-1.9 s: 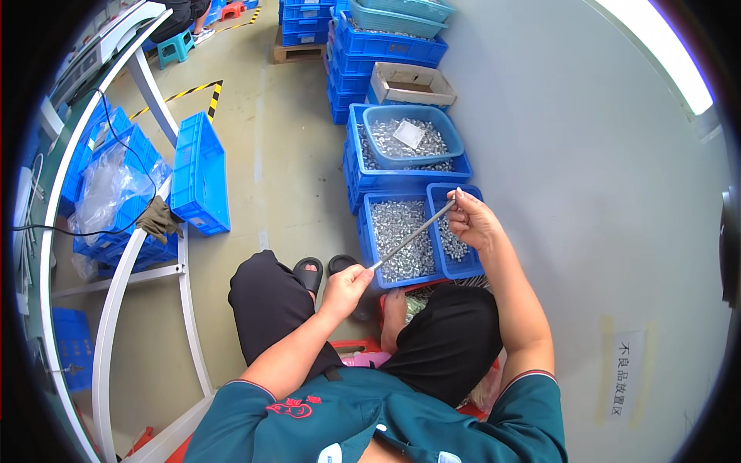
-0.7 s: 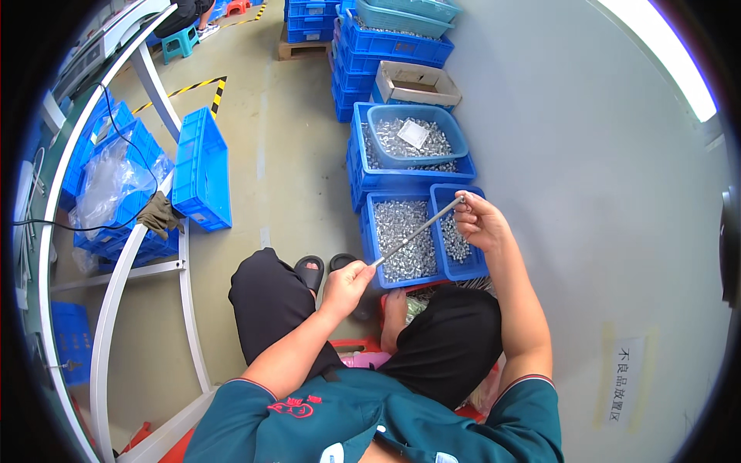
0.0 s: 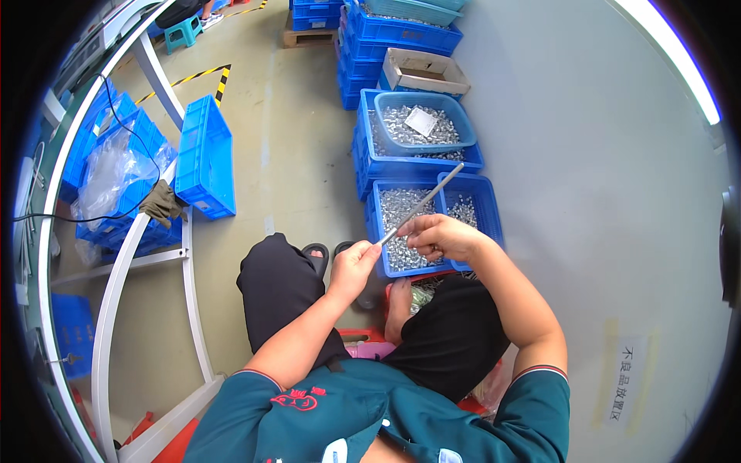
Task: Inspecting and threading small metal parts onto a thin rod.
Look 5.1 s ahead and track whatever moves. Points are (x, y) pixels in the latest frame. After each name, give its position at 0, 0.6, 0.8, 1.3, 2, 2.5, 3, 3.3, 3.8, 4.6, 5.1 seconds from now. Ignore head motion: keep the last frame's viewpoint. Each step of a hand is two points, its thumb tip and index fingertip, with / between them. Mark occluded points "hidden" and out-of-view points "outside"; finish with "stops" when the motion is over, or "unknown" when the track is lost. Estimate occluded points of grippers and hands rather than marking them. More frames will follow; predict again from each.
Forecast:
thin metal rod: (420, 205) (428, 223) (426, 224) (422, 214) (409, 205) (424, 222) (414, 210) (417, 214) (424, 225) (420, 211) (428, 224)
few small silver metal parts: (480, 200) (483, 200) (479, 200) (466, 207) (449, 216) (473, 198) (470, 196) (469, 195) (477, 200) hidden hidden
right hand: (414, 239)/(402, 234) (486, 174)/(474, 186) (478, 176)/(469, 190) (449, 189)/(434, 201) (448, 202)/(439, 200) (476, 179)/(465, 184) (437, 208)/(426, 207) (471, 184)/(464, 187) (475, 177)/(467, 189) (459, 194)/(441, 197) (478, 184)/(476, 173)

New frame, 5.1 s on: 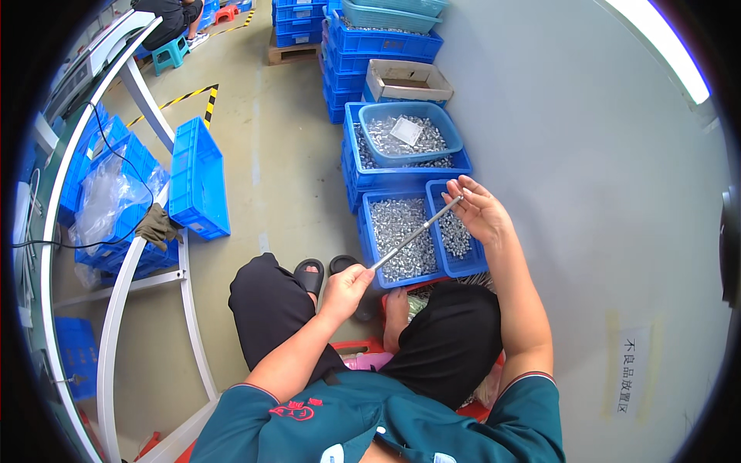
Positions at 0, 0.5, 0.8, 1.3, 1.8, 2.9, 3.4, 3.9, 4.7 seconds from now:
thin metal rod: (417, 233) (416, 232) (416, 229) (414, 235) (392, 230) (389, 236) (389, 234) (389, 235) (445, 202)
handful of small silver metal parts: hidden hidden hidden hidden hidden (408, 231) (411, 229) (418, 227) (426, 236)
left hand: (370, 271)/(366, 282) (371, 270)/(368, 283) (374, 269)/(372, 282) (377, 273)/(373, 287) (366, 266)/(362, 284) (360, 271)/(358, 287) (360, 271)/(358, 288) (360, 273)/(358, 289) (409, 240)/(408, 251)
right hand: (464, 189)/(462, 179) (462, 187)/(459, 168) (461, 183)/(453, 181) (445, 203)/(434, 206) (402, 258)/(407, 240) (413, 219)/(407, 220) (416, 216)/(410, 219) (423, 213)/(418, 217) (433, 218)/(425, 221)

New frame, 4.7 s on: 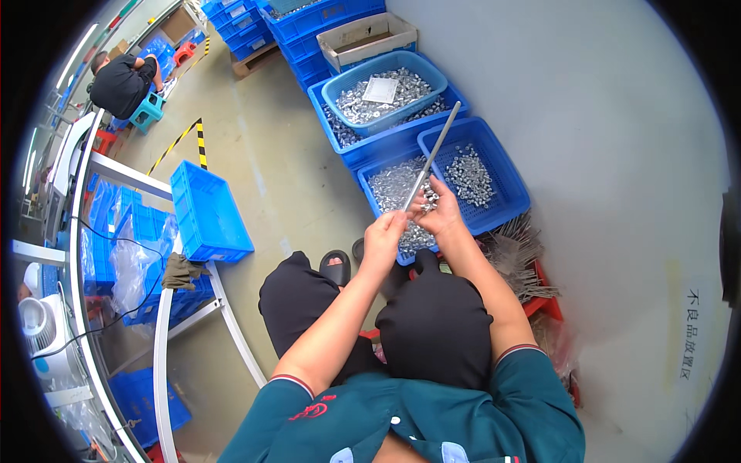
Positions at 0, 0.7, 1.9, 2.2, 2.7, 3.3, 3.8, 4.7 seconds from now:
thin metal rod: (431, 157) (414, 161) (387, 195) (392, 198) (399, 201) (387, 203) (392, 203) (391, 183)
handful of small silver metal parts: (430, 199) (418, 202) (444, 160) (448, 158) (445, 162) (445, 163) (451, 150) (439, 163)
left hand: (401, 214)/(407, 225) (390, 215)/(397, 226) (354, 251)/(358, 271) (357, 254)/(360, 273) (364, 250)/(366, 270) (352, 253)/(351, 266) (356, 251)/(354, 264) (361, 241)/(364, 261)
right hand: (432, 176)/(423, 183) (421, 182)/(412, 188) (434, 129)/(425, 136) (441, 127)/(430, 134) (436, 133)/(425, 141) (429, 147)/(422, 152) (434, 145)/(429, 149) (434, 140)/(419, 151)

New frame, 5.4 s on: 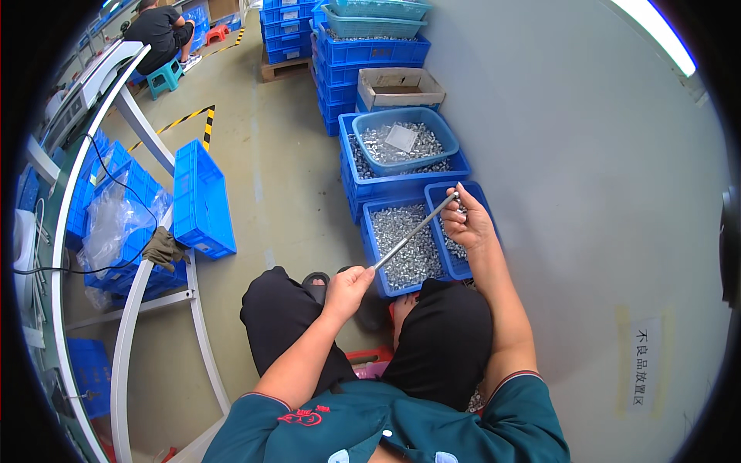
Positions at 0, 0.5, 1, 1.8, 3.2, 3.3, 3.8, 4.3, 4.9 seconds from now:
right hand: (462, 184)/(454, 192) (456, 190)/(450, 198) (453, 192)/(437, 198) (457, 186)/(449, 194) (463, 184)/(451, 191) (461, 184)/(450, 191) (454, 194)/(448, 201) (449, 194)/(437, 200) (458, 185)/(446, 185)

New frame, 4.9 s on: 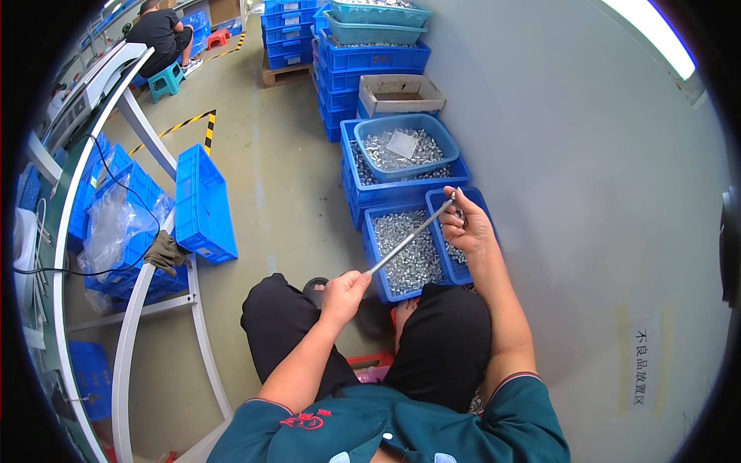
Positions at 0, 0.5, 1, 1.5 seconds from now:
handful of small silver metal parts: (459, 214) (458, 213) (442, 233) (457, 216)
right hand: (459, 191)/(448, 191) (450, 194)/(443, 194) (430, 215)/(421, 220) (457, 192)/(449, 201)

